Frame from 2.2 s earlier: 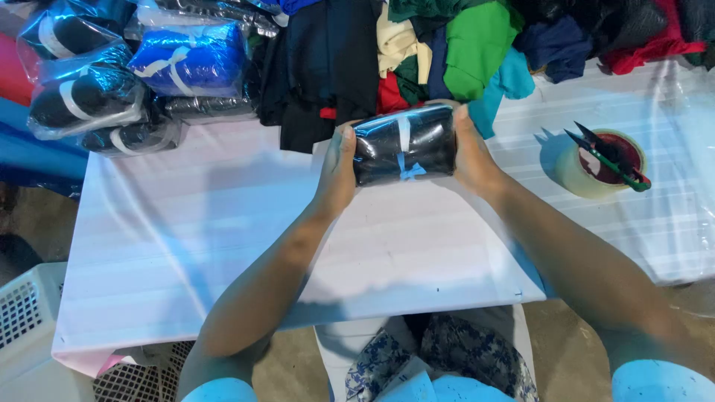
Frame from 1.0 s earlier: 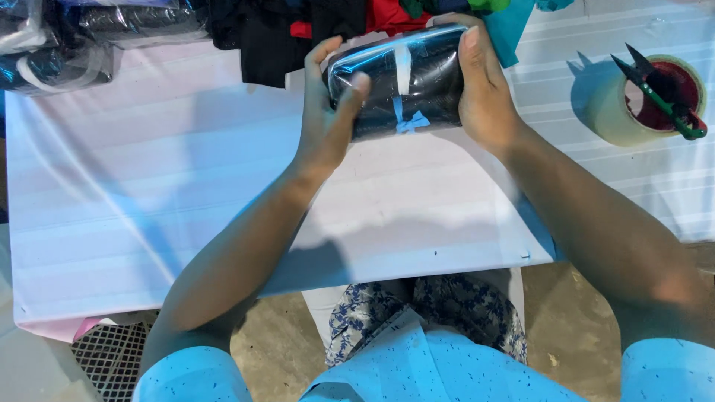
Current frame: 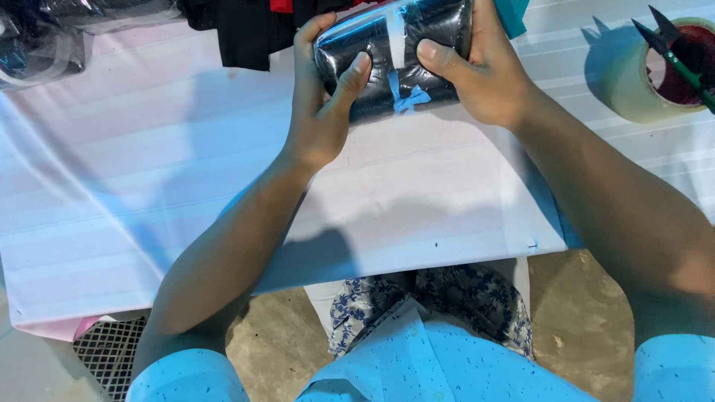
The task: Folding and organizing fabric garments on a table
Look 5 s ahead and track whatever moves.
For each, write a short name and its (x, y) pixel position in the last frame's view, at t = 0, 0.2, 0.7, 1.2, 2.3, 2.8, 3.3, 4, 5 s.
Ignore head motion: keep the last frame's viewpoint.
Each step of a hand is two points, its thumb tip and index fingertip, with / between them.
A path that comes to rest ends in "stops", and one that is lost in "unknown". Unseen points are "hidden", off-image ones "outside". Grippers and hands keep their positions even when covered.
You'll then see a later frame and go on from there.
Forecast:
plastic-wrapped black fabric bundle: (393, 56) (392, 54) (394, 58) (400, 53) (364, 56) (388, 52) (388, 53) (389, 59) (400, 60)
left hand: (358, 66)/(336, 20) (369, 75)/(336, 22) (358, 74)/(337, 22) (398, 107)/(354, 12) (350, 77)/(291, 17) (329, 68)/(321, 12) (343, 69)/(327, 24) (340, 72)/(334, 22) (366, 106)/(362, 65)
right hand: (425, 57)/outside (420, 75)/outside (482, 2)/outside (446, 44)/outside (423, 90)/outside (411, 114)/outside (438, 36)/outside (432, 48)/(429, 4) (460, 10)/outside

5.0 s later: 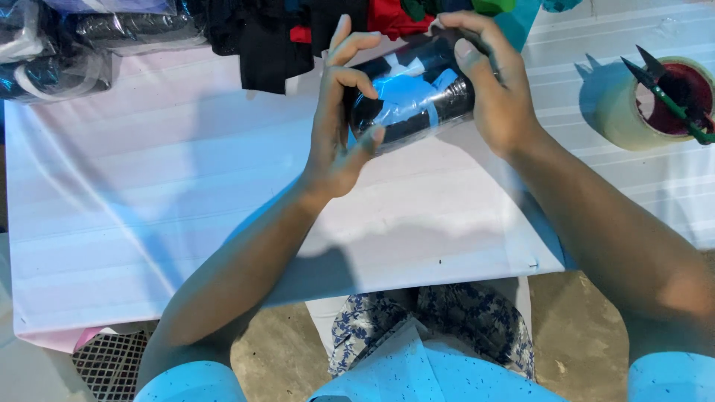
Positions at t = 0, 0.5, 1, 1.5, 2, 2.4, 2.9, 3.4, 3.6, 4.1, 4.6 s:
plastic-wrapped black fabric bundle: (410, 92) (392, 92) (378, 93) (302, 114) (195, 147) (38, 132) outside outside outside outside (1, 50)
left hand: (379, 131)/(376, 95) (364, 84)/(349, 34) (326, 234)/(355, 96) (232, 225)/(153, 109) (239, 216)/(121, 138) (139, 190)/(2, 122) outside outside outside outside (79, 110)/outside
right hand: (464, 50)/(446, 22) (453, 59)/(430, 28) (446, 66)/(427, 27) (355, 110)/(361, 52) (246, 118)/(240, 78) (167, 120)/(153, 25) outside outside outside outside (143, 115)/(107, 1)

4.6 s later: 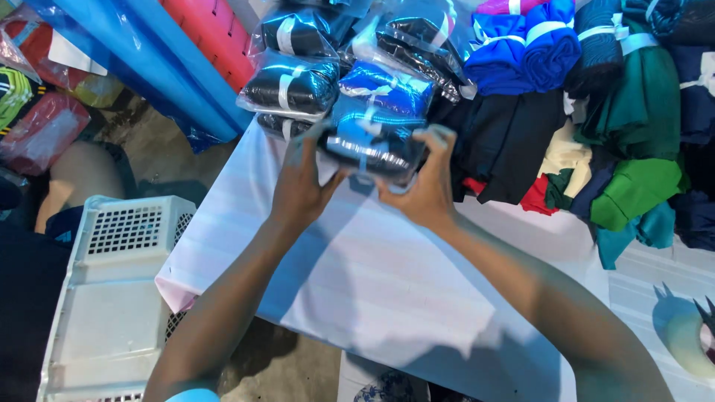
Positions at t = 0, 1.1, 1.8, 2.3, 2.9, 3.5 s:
plastic-wrapped black fabric bundle: (371, 140) (361, 161) stops
left hand: (350, 168)/(327, 122) (341, 188)/(323, 155) (402, 258)/(397, 214) (440, 302)/(427, 254) outside (533, 395)/(569, 375)
right hand: (376, 184)/(417, 134) (407, 215)/(410, 181) (562, 361)/(575, 316) (588, 394)/(603, 355) outside (586, 363)/(591, 334)

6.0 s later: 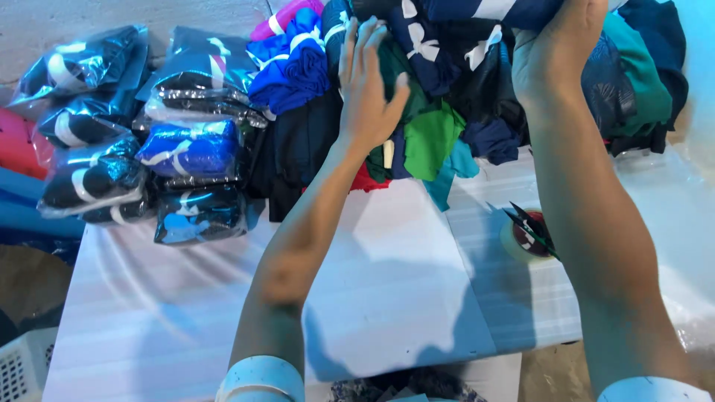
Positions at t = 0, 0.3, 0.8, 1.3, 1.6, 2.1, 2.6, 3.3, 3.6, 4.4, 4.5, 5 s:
navy blue folded cloth: (492, 9) (405, 131) (354, 222) (359, 226) (363, 224) (364, 226) (368, 228) (367, 226) (365, 225) (370, 223) (371, 221) (369, 238)
white fabric tie strip: (494, 8) (392, 129) (356, 214) (363, 233) (358, 234) (353, 233) (359, 238) (363, 238) (359, 235) (359, 239) (360, 239) (373, 249)
left hand: (403, 78)/(386, 37) (322, 166)/(352, 142) (343, 229)/(324, 216) (359, 235)/(361, 224) (360, 236)/(363, 229) (357, 234)/(357, 232) (357, 236)/(359, 235) (350, 236)/(365, 228) (352, 234)/(361, 229) (370, 256)/(360, 217) (372, 258)/(362, 217) (371, 265)/(364, 213)
right hand: outside (434, 126)/(457, 111) (382, 228)/(378, 212) (363, 239)/(359, 223) (373, 229)/(366, 228) (366, 237)/(364, 232) (371, 241)/(373, 238) (375, 248)/(387, 250) (376, 253)/(374, 244) (371, 235)/(371, 228) (369, 235)/(371, 230) (359, 253)/(389, 248)

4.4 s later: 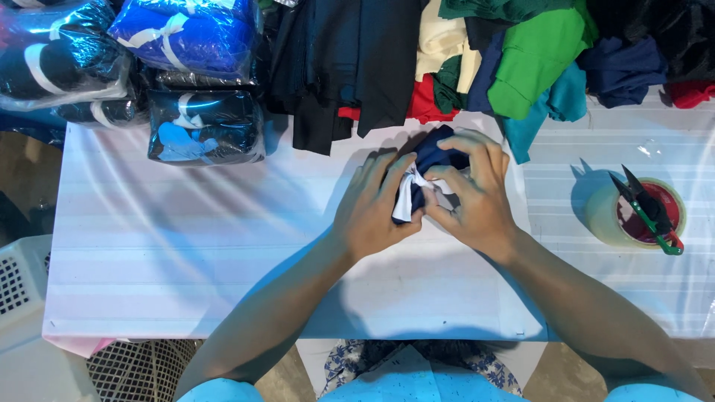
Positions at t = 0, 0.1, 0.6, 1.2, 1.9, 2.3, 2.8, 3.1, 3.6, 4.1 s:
navy blue folded cloth: (427, 168) (428, 165) (423, 188) (411, 149) (432, 172) (456, 216) (433, 200) (437, 202) (438, 203) (430, 196)
white fabric tie strip: (410, 188) (411, 187) (431, 208) (407, 185) (399, 201) (434, 200) (551, 153) (586, 157) (572, 187) (627, 145)
left hand: (416, 208)/(415, 157) (418, 210)/(417, 157) (416, 219)/(421, 152) (392, 182)/(383, 129) (396, 196)/(406, 154) (433, 233)/(441, 200) (407, 217)/(427, 176) (409, 214)/(427, 176) (410, 216)/(429, 178) (412, 212)/(415, 168)
right hand: (425, 184)/(429, 176) (424, 184)/(428, 178) (409, 209)/(451, 208) (416, 225)/(427, 227) (440, 189)/(452, 198) (472, 144)/(449, 139) (548, 140)/(523, 137) (574, 142)/(558, 133) (516, 222)/(516, 185) (559, 184)/(591, 130)

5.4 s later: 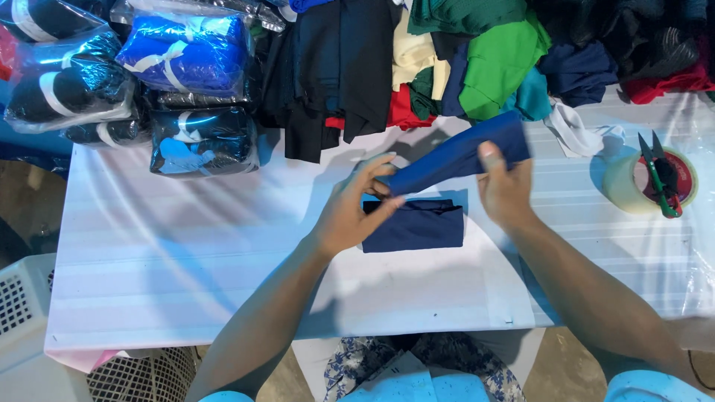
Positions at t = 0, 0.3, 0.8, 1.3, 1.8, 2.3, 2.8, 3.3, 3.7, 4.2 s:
navy blue folded cloth: (413, 226) (420, 222) (420, 220) (416, 200) (407, 200) (409, 192) (414, 193) (416, 193) (400, 194) (399, 193)
navy blue folded cloth: (460, 154) (538, 151) (540, 160) stops
left hand: (400, 202)/(395, 158) (415, 221)/(411, 190) (404, 209)/(397, 202) (401, 202)/(403, 184) (388, 197)/(393, 173) (377, 185)/(389, 172) (384, 190)/(400, 174) (413, 232)/(411, 202) (352, 200)/(362, 172) (363, 188)/(336, 143)
right hand: (485, 146)/(489, 132) (533, 124)/(555, 119) (450, 200)/(446, 166) (435, 192)/(425, 179) (434, 190)/(427, 183) (459, 188)/(457, 192) (412, 216)/(403, 212) (421, 212)/(427, 204) (418, 220)/(415, 198) (442, 171)/(448, 152)

